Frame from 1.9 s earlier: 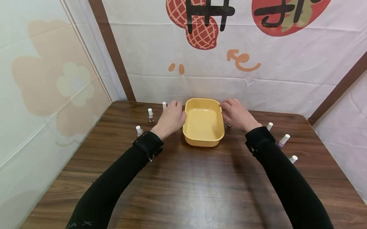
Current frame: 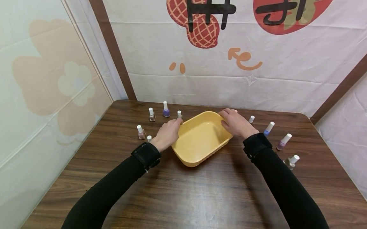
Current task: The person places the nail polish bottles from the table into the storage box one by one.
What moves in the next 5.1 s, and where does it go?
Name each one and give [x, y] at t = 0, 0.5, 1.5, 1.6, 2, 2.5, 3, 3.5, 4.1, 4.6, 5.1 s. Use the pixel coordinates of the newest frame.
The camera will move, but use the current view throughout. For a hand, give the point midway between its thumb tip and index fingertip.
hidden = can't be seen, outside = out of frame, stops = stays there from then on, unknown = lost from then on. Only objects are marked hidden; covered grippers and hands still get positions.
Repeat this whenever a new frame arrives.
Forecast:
yellow plastic storage box: [201, 139] [203, 142] [209, 146] [209, 146] [208, 149] stops
pale pink nail polish bottle: [236, 111] [236, 111] [236, 111] [236, 111] [236, 111] [236, 111] [236, 111] [236, 111] [236, 111] [226, 117] [224, 117]
left hand: [171, 128] [173, 128] [171, 130] [171, 130] [171, 133] [171, 132] [171, 132] [170, 132] [169, 135] [169, 137] [169, 138]
right hand: [213, 118] [217, 122] [228, 135] [229, 136] [229, 139] [229, 139] [227, 134] [231, 119] [230, 114] [227, 116] [226, 119]

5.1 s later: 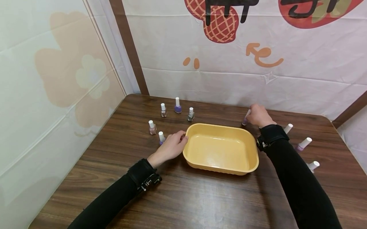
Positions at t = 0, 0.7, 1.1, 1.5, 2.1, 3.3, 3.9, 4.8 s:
pale pink nail polish bottle: [247, 118] [247, 118] [247, 118] [249, 114] [246, 110] [230, 110] [223, 113] [214, 118]
right hand: [240, 118] [241, 118] [241, 118] [242, 115] [240, 110] [223, 110] [216, 112] [207, 118]

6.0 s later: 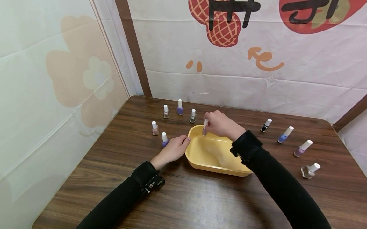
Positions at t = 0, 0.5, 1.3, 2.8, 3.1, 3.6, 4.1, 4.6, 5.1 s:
pale pink nail polish bottle: [205, 127] [202, 131] [198, 134] stops
right hand: [197, 128] [193, 133] [189, 136] [191, 134] [193, 129] [205, 121] [227, 117] [250, 115] [259, 117]

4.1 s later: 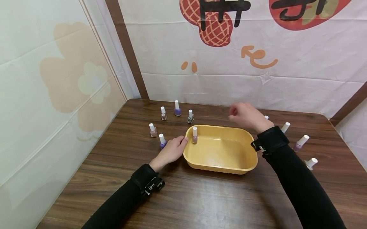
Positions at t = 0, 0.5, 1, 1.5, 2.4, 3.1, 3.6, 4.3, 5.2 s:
black nail polish bottle: [266, 118] [266, 118] [266, 118] [266, 118] [259, 127] [260, 127] [260, 127] [260, 125] [253, 116]
right hand: [223, 116] [246, 113] [255, 115] [256, 119] [256, 119] [255, 119] [256, 120] [255, 121] [248, 112]

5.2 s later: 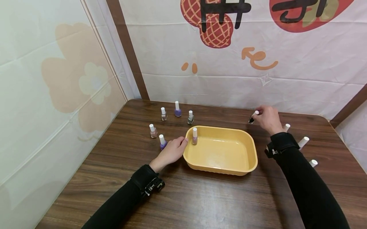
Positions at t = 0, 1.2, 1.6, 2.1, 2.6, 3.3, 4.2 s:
black nail polish bottle: [253, 118] [236, 114] [229, 115] [220, 120] [211, 126] [207, 133] [205, 137]
right hand: [248, 114] [230, 111] [224, 112] [212, 116] [205, 124] [200, 131] [198, 134]

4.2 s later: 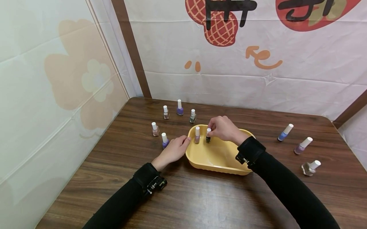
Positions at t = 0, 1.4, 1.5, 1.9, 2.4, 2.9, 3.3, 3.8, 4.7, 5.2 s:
right hand: [201, 133] [201, 135] [201, 135] [200, 135] [201, 132] [212, 121] [232, 109] [262, 106] [282, 122] [278, 130]

